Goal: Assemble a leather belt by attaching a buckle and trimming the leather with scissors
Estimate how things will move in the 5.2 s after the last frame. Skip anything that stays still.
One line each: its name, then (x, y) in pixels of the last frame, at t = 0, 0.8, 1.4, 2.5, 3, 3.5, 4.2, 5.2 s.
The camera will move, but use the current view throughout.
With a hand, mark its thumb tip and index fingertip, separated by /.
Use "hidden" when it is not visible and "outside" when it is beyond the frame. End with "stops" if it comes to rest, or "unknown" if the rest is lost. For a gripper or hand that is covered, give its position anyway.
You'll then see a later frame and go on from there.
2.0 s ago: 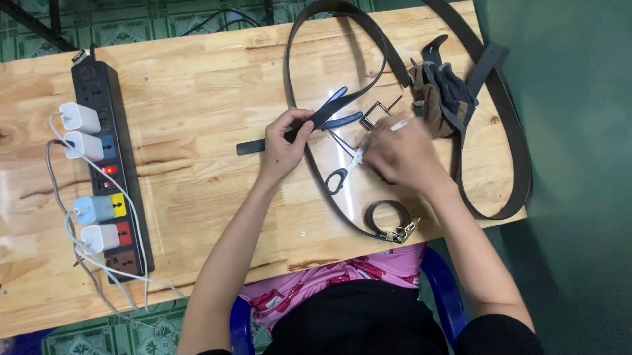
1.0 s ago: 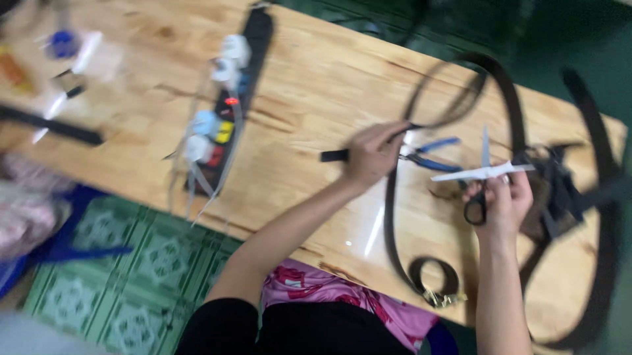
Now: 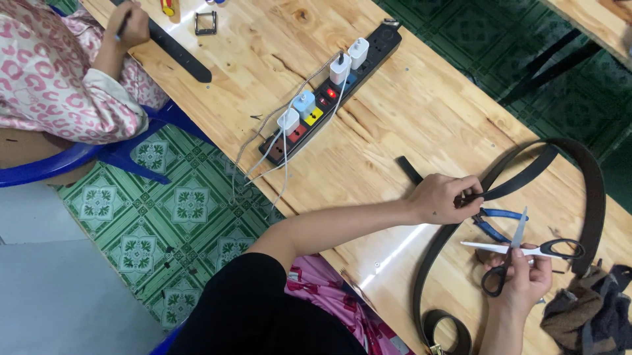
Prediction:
narrow black leather belt with gold buckle: (497, 168) (528, 163) (550, 163) (553, 161) (555, 161) (549, 162) (531, 157) (529, 156)
black-handled scissors: (513, 250) (554, 276) (556, 266) (551, 258) (545, 267) (512, 278) (540, 266) (534, 274)
left hand: (481, 199)/(476, 193) (496, 218)/(508, 212) (503, 224)/(516, 218) (503, 217)/(520, 218) (503, 223)/(524, 229) (502, 231)/(517, 236) (506, 228)/(498, 223) (501, 231)/(500, 226)
right hand: (516, 249)/(521, 252) (538, 254)/(544, 258) (550, 264)/(541, 262) (538, 250)/(529, 252) (528, 261)/(537, 265) (522, 274)/(522, 275) (541, 285)/(536, 276) (545, 278)/(564, 285)

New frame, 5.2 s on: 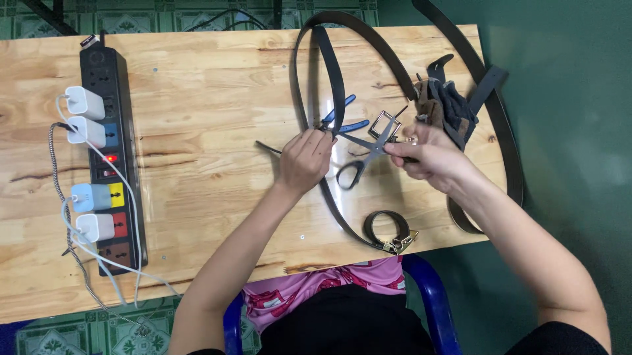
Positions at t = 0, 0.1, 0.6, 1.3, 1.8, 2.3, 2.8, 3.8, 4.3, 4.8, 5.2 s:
black-handled scissors: (377, 149) (375, 150) (371, 147) (376, 149) (374, 150) (376, 143) (369, 153) (372, 143) (369, 144) (373, 143) (389, 167)
left hand: (334, 140)/(332, 135) (335, 139)/(332, 134) (333, 138)/(328, 134) (333, 137)/(330, 131) (333, 135)/(330, 131) (334, 134)/(330, 130) (333, 134)/(330, 127) (332, 134)/(328, 129) (331, 133)/(327, 129) (331, 134)/(329, 127) (319, 122)/(316, 116)
right hand: (385, 144)/(400, 134) (385, 147)/(398, 146) (388, 154)/(391, 152) (404, 166)/(396, 160) (389, 173)/(400, 143) (392, 158)/(380, 160) (390, 165)/(386, 169) (394, 164)/(391, 157) (389, 165)/(394, 136) (393, 162)/(386, 140) (405, 175)/(382, 165)

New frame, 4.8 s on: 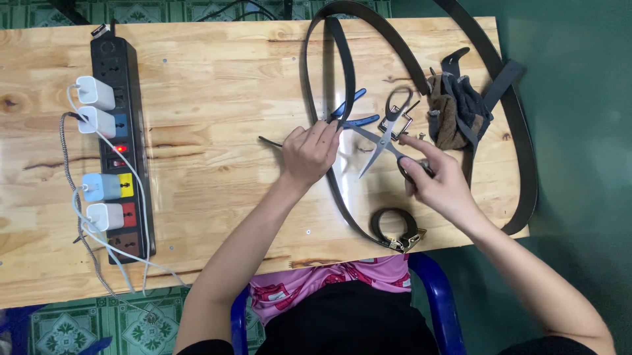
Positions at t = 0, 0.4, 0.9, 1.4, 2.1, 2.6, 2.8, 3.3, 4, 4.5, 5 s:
black-handled scissors: (384, 142) (400, 169) (398, 125) (376, 128) stops
small silver buckle clamp: (415, 137) (415, 137) (408, 137) (404, 137) (361, 128) (354, 134) (353, 135) (353, 137) (351, 130) (353, 136) (349, 137)
left hand: (341, 130)/(338, 122) (328, 118)/(325, 112) (338, 126)/(334, 120) (332, 121)/(331, 117) (344, 128)/(347, 119) (347, 136)/(352, 130) (347, 138)/(352, 131) (346, 137)/(352, 133) (343, 132)/(348, 126) (350, 137)/(348, 134) (343, 141)/(340, 135)
right hand: (403, 161)/(396, 137) (416, 175)/(392, 164) (409, 144)/(401, 126) (401, 150)/(404, 137) (357, 132)/(362, 129) (357, 138)/(360, 136) (355, 139)/(356, 133) (353, 141)/(353, 131) (349, 135)/(349, 123) stops

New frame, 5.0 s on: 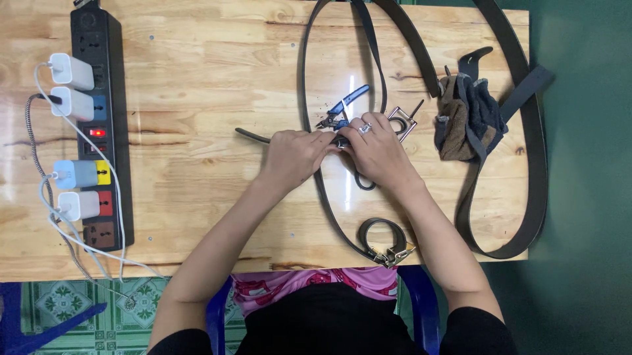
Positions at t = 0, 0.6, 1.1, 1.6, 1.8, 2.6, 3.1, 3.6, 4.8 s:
small silver buckle clamp: (339, 146) (339, 149) (345, 148) (352, 146) (355, 146) (355, 140) (358, 132) (353, 133) (345, 137)
left hand: (334, 147)/(332, 139) (334, 150)/(325, 148) (332, 147)/(323, 148) (332, 159)/(341, 149) (335, 151)/(340, 143) (350, 136)/(354, 128) (361, 134)/(359, 127) (347, 132)/(351, 130) (336, 134)/(347, 110)
right hand: (337, 145)/(343, 131) (341, 148)/(341, 140) (339, 150)/(339, 139) (348, 153)/(345, 150) (356, 150)/(360, 155) (360, 136)/(358, 121) (359, 133)/(361, 126) (354, 135)/(355, 132) (347, 135)/(351, 133)

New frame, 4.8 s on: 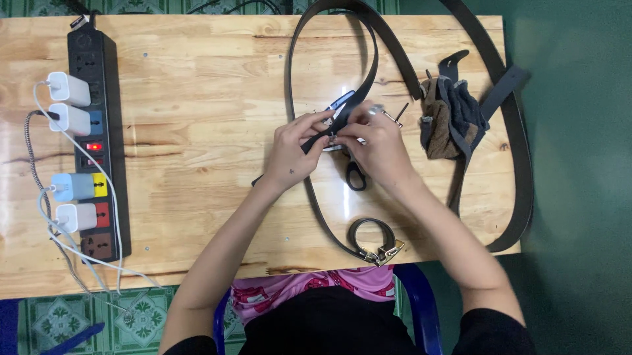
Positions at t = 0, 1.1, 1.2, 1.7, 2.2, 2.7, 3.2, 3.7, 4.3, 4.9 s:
narrow black leather belt with gold buckle: (288, 63) (278, 63) (278, 63) (279, 62) (282, 60) (282, 59) (282, 58) (278, 59) stops
black-handled scissors: (347, 151) (347, 151) (347, 151) (337, 151) (380, 157) (356, 153) (354, 153) (352, 146) (358, 156) (347, 149)
small silver buckle clamp: (333, 138) (386, 168) (391, 171) hidden hidden hidden hidden hidden hidden hidden
left hand: (324, 136)/(333, 112) (315, 136)/(318, 105) (309, 131)/(308, 101) (314, 132)/(309, 110) (317, 139)/(313, 111) (320, 139)/(316, 119) (322, 143)/(319, 122) (321, 138)/(322, 120) (314, 132)/(321, 118) (314, 131)/(320, 117)
right hand: (334, 137)/(338, 134) (376, 170)/(385, 169) (389, 176)/(395, 174) (344, 154)/(339, 149) (390, 160)/(379, 151) (378, 152)/(360, 146) (363, 154)/(359, 150) (360, 154)/(356, 148) (366, 176)/(362, 146) (366, 171)/(362, 168)

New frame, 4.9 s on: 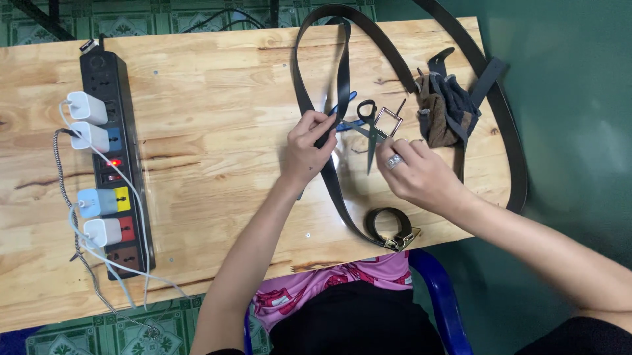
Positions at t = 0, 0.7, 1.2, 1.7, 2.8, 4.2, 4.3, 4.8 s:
black-handled scissors: (372, 136) (376, 135) (378, 136) (377, 138) (375, 136) (369, 140) (363, 143) (361, 143)
left hand: (332, 127)/(338, 112) (332, 127)/(337, 110) (332, 126)/(337, 111) (334, 127)/(338, 114) (333, 132)/(335, 130) (336, 130)/(339, 128) (335, 130)/(338, 129) (332, 127)/(332, 128)
right hand: (389, 155)/(385, 153) (400, 139)/(399, 142) (390, 148)/(388, 140) (395, 144)/(391, 138) (414, 131)/(399, 134) (397, 174)/(385, 139) (400, 178)/(389, 161) (405, 151)/(370, 148)

